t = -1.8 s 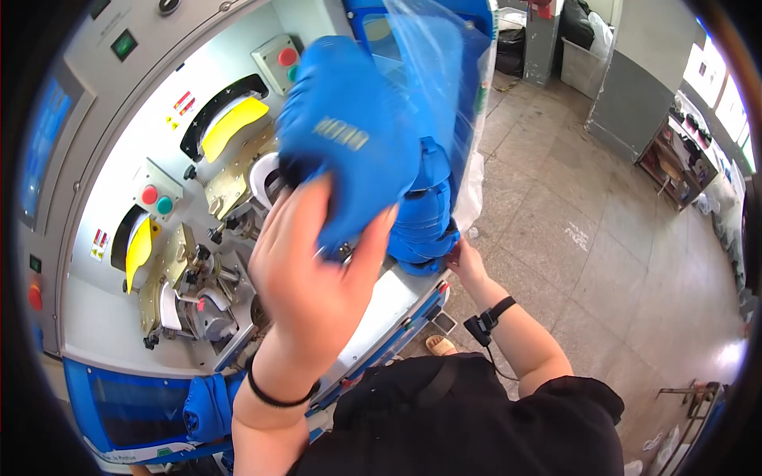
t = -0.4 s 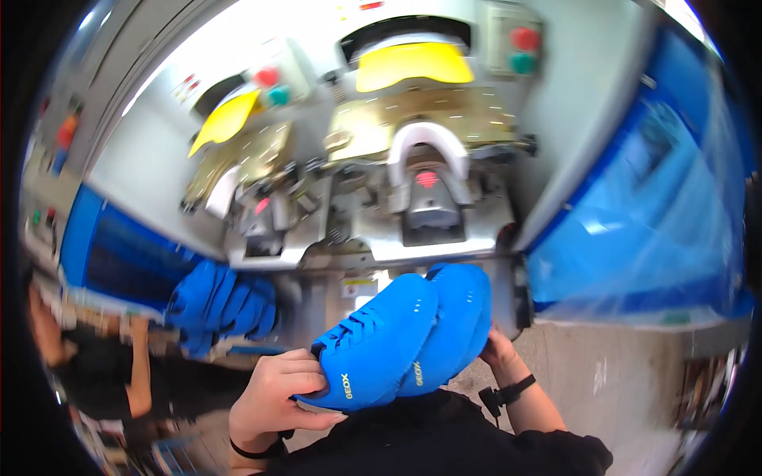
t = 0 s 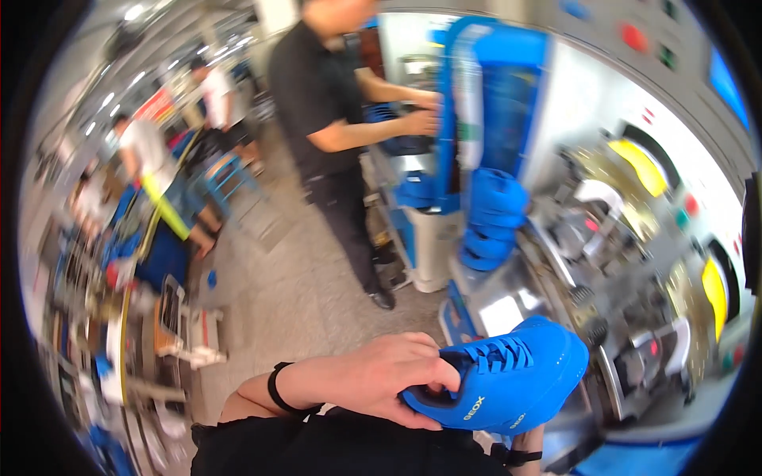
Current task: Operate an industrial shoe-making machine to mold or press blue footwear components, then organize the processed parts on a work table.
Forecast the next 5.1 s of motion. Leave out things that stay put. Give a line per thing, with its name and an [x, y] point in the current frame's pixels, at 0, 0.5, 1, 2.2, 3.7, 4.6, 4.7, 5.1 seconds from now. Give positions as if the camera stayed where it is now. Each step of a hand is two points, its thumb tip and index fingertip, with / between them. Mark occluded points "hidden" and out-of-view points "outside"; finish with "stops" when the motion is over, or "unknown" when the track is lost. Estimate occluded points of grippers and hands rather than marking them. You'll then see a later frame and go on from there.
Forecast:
long stack of blue shoe uppers: [512, 383] [204, 394] [153, 415] [89, 375] [101, 344] stops
left hand: [440, 418]/[446, 390] [181, 444]/[161, 422] [149, 448]/[137, 441] [94, 401]/[91, 400] [117, 380]/[120, 383] [117, 366]/[119, 367] [123, 360]/[124, 360] [159, 355]/[160, 352]
right hand: [496, 340]/[485, 329] [236, 365]/[236, 366] [203, 375]/[207, 377] [115, 363]/[119, 363] [108, 337]/[105, 324] [199, 408]/[208, 410] [200, 407]/[209, 410] [254, 444]/[260, 447]

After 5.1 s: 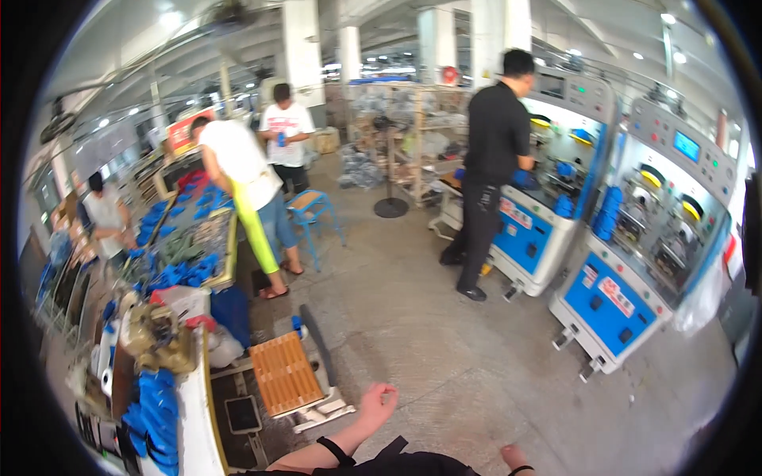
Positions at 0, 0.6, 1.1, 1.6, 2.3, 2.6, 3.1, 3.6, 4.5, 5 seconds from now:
short stack of blue shoe uppers: [608, 213] [608, 213] [608, 213] [608, 213] [603, 208] [596, 211] [552, 233] [485, 365] outside outside
left hand: [389, 395]/[386, 392] [462, 321]/[459, 321] [537, 266]/[532, 263] [597, 209]/[596, 196] [607, 203]/[603, 192] [604, 210]/[595, 192] [575, 246]/[558, 225] [533, 356]/[505, 379] outside unknown
right hand: [499, 450]/[500, 452] [499, 441]/[498, 448] [565, 349]/[560, 354] [612, 249]/[604, 253] [601, 228]/[591, 234] [593, 230]/[582, 234] [534, 260]/[519, 263] [462, 363]/[452, 375] outside [196, 467]/[199, 474]

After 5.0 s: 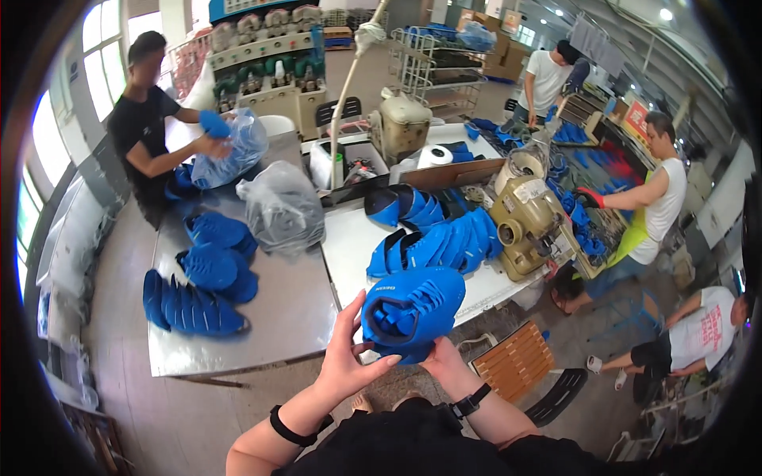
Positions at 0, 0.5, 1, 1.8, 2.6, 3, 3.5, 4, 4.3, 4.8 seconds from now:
short stack of blue shoe uppers: [411, 312] [475, 174] [494, 119] [472, 149] stops
left hand: [398, 362]/[361, 297] [360, 294]/[332, 258] [361, 267]/[340, 250] [354, 274]/[338, 265] [346, 284]/[330, 273] [362, 308]/[343, 293] [275, 419]/[261, 410] [249, 445]/[240, 441] [207, 408]/[200, 405] [165, 344]/[159, 343]
right hand: [428, 323]/[413, 319] [484, 190]/[473, 187] [502, 128]/[496, 129] [474, 150]/[486, 151] [486, 142]/[497, 148] [495, 150]/[504, 151] [436, 197]/[447, 190] [386, 223]/[398, 212] [380, 229]/[389, 215] [369, 248]/[381, 231]

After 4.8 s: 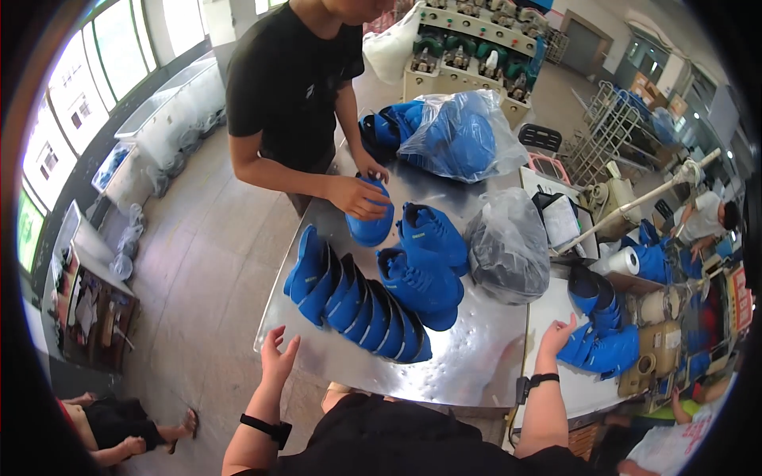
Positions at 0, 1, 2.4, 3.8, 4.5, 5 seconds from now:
nested row of black-lined blue shoe uppers: [361, 307] [369, 305] [367, 310] [374, 320] [381, 318] [373, 315]
single blue shoe upper: [304, 264] [320, 263] [320, 258] [313, 258] [336, 257] [330, 247]
left hand: [303, 337]/[288, 326] [328, 276]/[317, 270] [324, 284]/[311, 264] [342, 308]/[339, 296] [311, 263]/[314, 252] [324, 265]/[317, 253]
right hand: [563, 328]/[579, 319] outside [437, 340]/[452, 336] [397, 353]/[423, 338] [405, 353]/[433, 344] [395, 349]/[425, 343]

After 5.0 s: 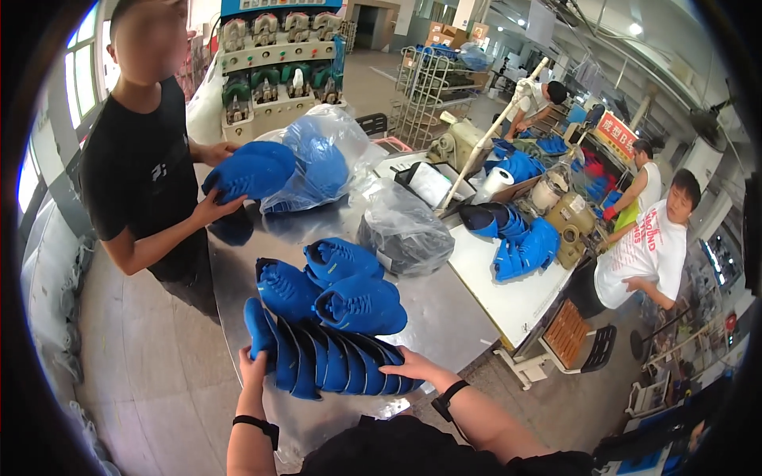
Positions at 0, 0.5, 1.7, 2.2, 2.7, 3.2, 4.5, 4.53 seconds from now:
nested row of black-lined blue shoe uppers: [339, 361] [345, 358] [362, 379] [351, 382] [351, 382] [337, 381] outside outside
small pile of laced blue shoe uppers: [361, 306] [361, 306] [356, 316] [342, 296] [212, 388] [270, 401] [554, 454] [562, 464]
left hand: [265, 352]/[250, 346] [295, 366]/[286, 365] [305, 395]/[304, 405] [316, 392]/[268, 368] [202, 397]/[193, 383] [269, 407]/[280, 400] [538, 433]/[538, 440] [543, 442]/[542, 449]
right hand: [381, 371]/[395, 349] [385, 367]/[398, 345] [380, 319]/[385, 313] [368, 289]/[363, 283] [327, 349]/[319, 343] [391, 381]/[405, 347] outside outside

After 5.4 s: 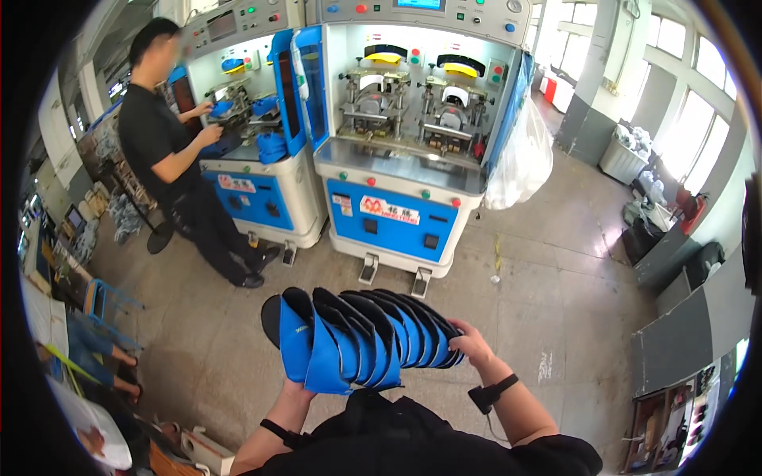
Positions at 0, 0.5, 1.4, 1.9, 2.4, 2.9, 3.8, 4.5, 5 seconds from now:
nested row of black-lined blue shoe uppers: [375, 337] [399, 172] [404, 150] [398, 126] stops
small pile of laced blue shoe uppers: [307, 342] [350, 181] [370, 167] hidden hidden hidden hidden hidden hidden
laced blue shoe upper: hidden hidden hidden [364, 128] [372, 99] [401, 73] [458, 63] stops
laced blue shoe upper: hidden hidden hidden hidden hidden [373, 101] [345, 111] [372, 51] [378, 47]
left hand: [305, 355]/[322, 344] [345, 185]/[360, 182] [359, 160]/[359, 185] [340, 144]/[340, 161] [356, 101]/[365, 100] [356, 93]/[374, 99] [331, 107]/[342, 110] [338, 91]/[345, 92] [322, 117]/[331, 120]
right hand: [453, 346]/[443, 323] [459, 185]/[452, 176] [392, 134]/[389, 123] [373, 128]/[377, 126] [392, 103]/[395, 99] [408, 91]/[413, 80] [490, 92]/[492, 86] [379, 75]/[381, 67] [384, 57]/[390, 50]

